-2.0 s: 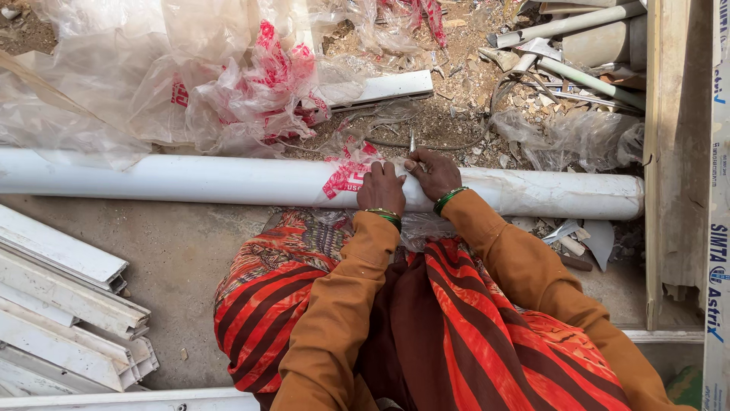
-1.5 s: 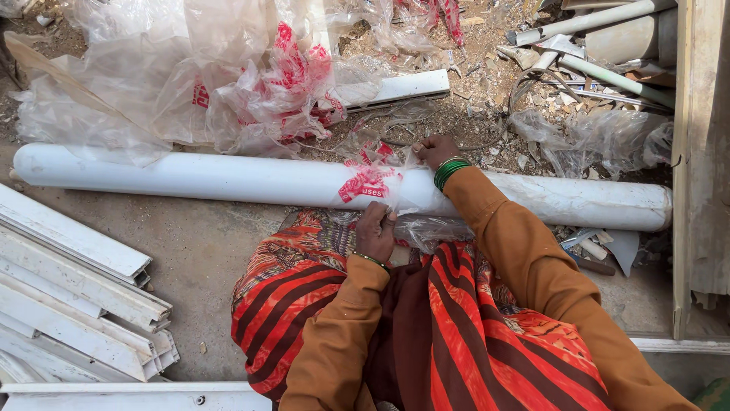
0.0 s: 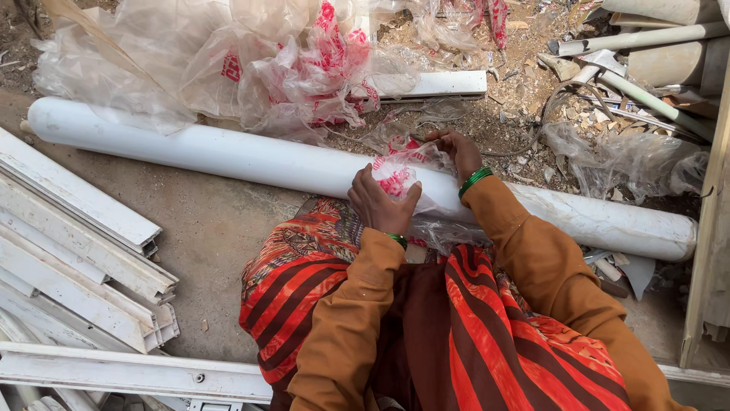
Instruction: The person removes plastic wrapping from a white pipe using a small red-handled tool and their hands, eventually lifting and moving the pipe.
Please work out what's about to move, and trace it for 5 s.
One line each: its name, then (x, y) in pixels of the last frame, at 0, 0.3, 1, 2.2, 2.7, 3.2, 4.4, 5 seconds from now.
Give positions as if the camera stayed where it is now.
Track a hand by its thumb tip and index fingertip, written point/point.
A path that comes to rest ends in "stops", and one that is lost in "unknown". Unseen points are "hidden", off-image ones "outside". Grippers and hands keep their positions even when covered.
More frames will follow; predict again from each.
long white pipe: (363, 177) (363, 177) (363, 177) (363, 177) (363, 177) (345, 176) stops
clear plastic wrapping with red print: (411, 183) (411, 189) (417, 196) (426, 202) (436, 211) (439, 210) (459, 213) (455, 209)
left hand: (416, 188)/(372, 168) (395, 199)/(387, 186) (402, 223)/(405, 206) (426, 168)/(417, 160) (455, 188)/(452, 178) (456, 191)/(456, 177) (458, 176)/(457, 173) (462, 184)/(467, 179)
right hand: (442, 138)/(429, 134) (399, 173)/(390, 162) (410, 129)/(413, 129) (456, 217)/(455, 209) (456, 222)/(458, 213) (470, 234)/(462, 220) (537, 272)/(540, 269) (453, 201)/(479, 209)

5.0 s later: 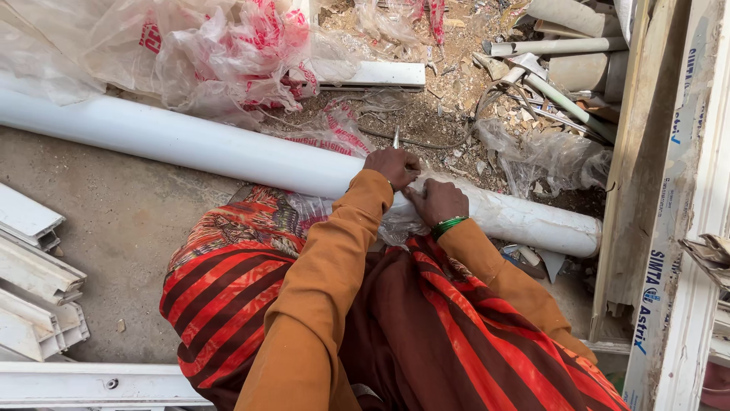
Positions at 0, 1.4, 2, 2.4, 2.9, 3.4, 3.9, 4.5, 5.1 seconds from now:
long white pipe: (291, 166) (291, 166) (291, 166) (291, 166) (304, 163) (258, 131) (282, 154) (268, 148) (254, 146)
clear plastic wrapping with red print: (405, 200) (418, 205) (447, 210) (446, 204) (445, 207) (404, 176) (401, 206) (434, 194) (440, 188)
left hand: (412, 175)/(417, 169) (438, 181)/(432, 167) (440, 155)/(423, 149) (445, 163)/(463, 144) (466, 165)/(456, 164) (424, 136)/(413, 135) (398, 121)/(386, 132) (452, 172)/(430, 160) (433, 192)/(429, 188)
right hand: (404, 191)/(428, 199) (437, 203)/(439, 194) (455, 251)/(454, 245) (483, 240)/(497, 220) (468, 209)/(466, 203) (415, 188)/(416, 181) (425, 238)/(421, 227) (453, 190)/(458, 181) (457, 158)/(461, 164)

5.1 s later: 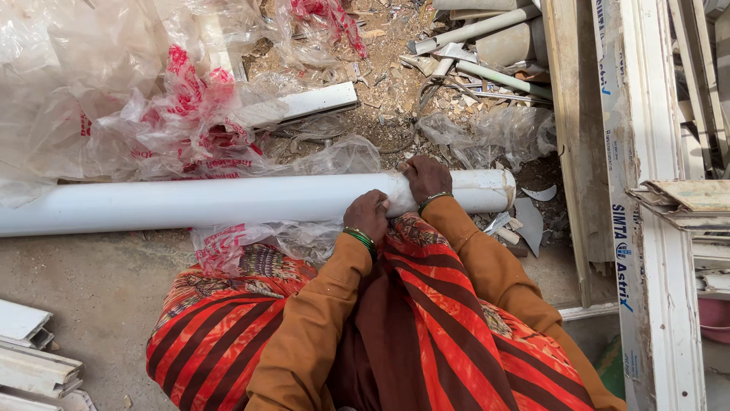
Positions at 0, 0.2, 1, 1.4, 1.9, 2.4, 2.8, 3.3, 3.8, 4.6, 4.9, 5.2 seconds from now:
long white pipe: (200, 202) (207, 200) (204, 196) (203, 199) (210, 204) (216, 203) (217, 202) (217, 201) (216, 201) (219, 201) (218, 200) (214, 192)
clear plastic wrapping with red print: (394, 196) (403, 196) (389, 195) (390, 197) (396, 199) (398, 200) (399, 202) (399, 202) (398, 203) (387, 212) stops
red blade tool with wooden handle: (511, 249) (514, 242) (525, 216) (416, 185) (406, 185) (409, 181) (423, 178) (431, 188) (443, 198) (494, 227) stops
left hand: (385, 203)/(382, 199) (391, 202)/(385, 196) (393, 188)/(383, 185) (391, 193)/(384, 190) (391, 194)/(386, 191) (394, 195)/(391, 191) (395, 197)/(392, 192) (392, 200)/(392, 195) (394, 202)/(393, 197) (390, 195)/(395, 181) (393, 192)/(396, 179) (388, 179)/(386, 170)
right hand: (403, 164)/(410, 168) (474, 155)/(467, 164) (526, 236)/(528, 236) (426, 186)/(424, 174) (418, 171)/(417, 186) (412, 185)/(407, 171) (402, 192)/(388, 174) (421, 197)/(400, 176) (438, 205)/(418, 183) (408, 211)/(401, 202) (399, 202)/(398, 198) (405, 230)/(401, 223)

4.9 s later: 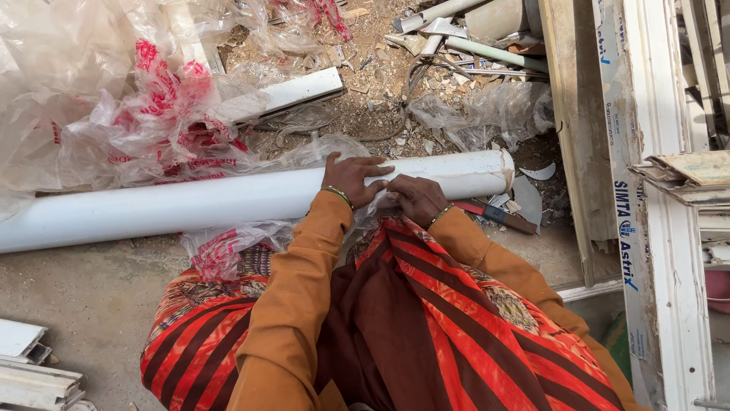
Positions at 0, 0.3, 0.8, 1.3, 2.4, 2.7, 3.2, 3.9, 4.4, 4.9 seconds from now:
long white pipe: (205, 204) (201, 197) (224, 198) (220, 196) (230, 203) (250, 202) stops
clear plastic wrapping with red print: (379, 205) (380, 205) (391, 200) (386, 194) (384, 210) (385, 204) (402, 187) (404, 195) (412, 191) (415, 187)
left hand: (387, 185)/(390, 171) (380, 171)/(379, 161) (397, 176)/(407, 153) (405, 168)/(398, 162) (405, 194)/(415, 172) (404, 179)/(400, 171) (404, 146)/(403, 141) (420, 161)/(410, 159) (411, 143)/(397, 149) (437, 154)/(424, 152)
right hand: (393, 195)/(392, 191) (401, 223)/(397, 216) (427, 209)/(425, 181) (404, 202)/(404, 194) (412, 220)/(406, 203) (407, 221)/(401, 207) (405, 220)/(401, 210) (425, 199)/(422, 191) (420, 220)/(423, 210) (417, 189)/(439, 193)

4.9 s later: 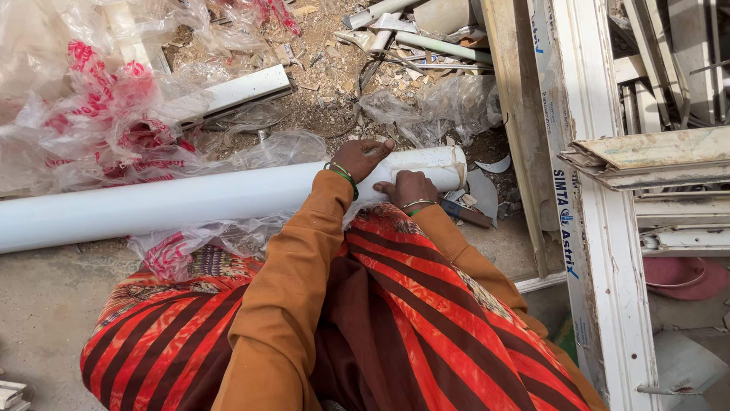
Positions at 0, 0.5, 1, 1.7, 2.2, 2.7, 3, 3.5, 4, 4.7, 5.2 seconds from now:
long white pipe: (165, 204) (165, 204) (165, 204) (165, 204) (165, 204) (165, 204) (165, 204) (165, 204) (187, 207) (186, 208) (137, 221)
clear plastic wrapping with red print: (374, 185) (379, 187) (379, 188) (386, 194) (398, 187) (398, 196) (416, 174) (409, 168) (399, 187) (403, 154) (373, 196)
left hand: (392, 152)/(382, 150) (386, 161)/(381, 159) (378, 138)/(369, 139) (391, 161)/(384, 160) (379, 149)/(374, 156) (412, 179)/(407, 167) (413, 145)/(402, 149) (398, 134)/(396, 133) (401, 178)/(397, 167) (390, 134)/(381, 140) (343, 191)/(321, 166)
right hand: (376, 187)/(400, 190) (389, 191)/(397, 197) (416, 207)/(425, 196) (405, 187)/(405, 181) (413, 204)/(421, 200) (398, 191)/(424, 190) (415, 201)/(424, 203) (445, 222)/(452, 218) (415, 191)/(428, 166) (426, 191)/(435, 176) (410, 154)/(419, 144)

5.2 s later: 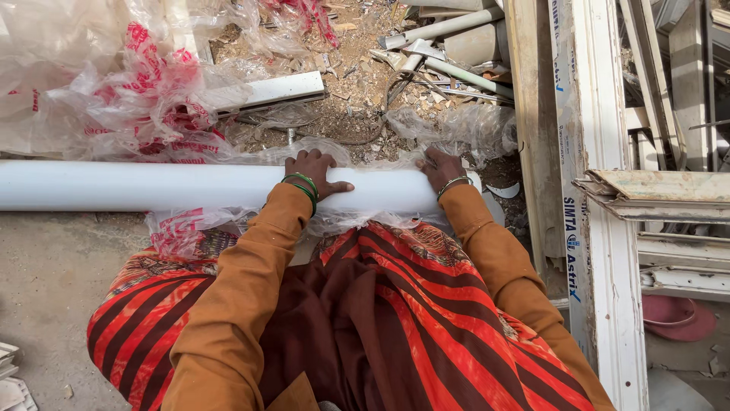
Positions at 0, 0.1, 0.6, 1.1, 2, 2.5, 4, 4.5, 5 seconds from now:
long white pipe: (160, 187) (157, 190) (153, 190) (151, 191) (181, 193) (194, 192) (203, 190) (202, 181) (206, 145)
clear plastic wrapping with red print: (376, 200) (374, 190) (369, 183) (352, 173) (374, 158) (380, 150) (401, 152) (387, 136) (374, 96)
left hand: (353, 190)/(333, 164) (344, 212)/(327, 165) (340, 218)/(326, 165) (334, 218)/(323, 167) (364, 219)/(353, 171) (377, 212)/(369, 167) (388, 217)/(375, 173) (375, 207)/(371, 156) (367, 166)/(358, 115)
right hand: (417, 165)/(427, 157) (419, 164)/(429, 160) (403, 174)/(400, 149) (367, 155)/(374, 155) (406, 172)/(425, 176) (404, 152)/(422, 151) (471, 183)/(475, 176) (468, 127)/(472, 124) (455, 151)/(447, 154)

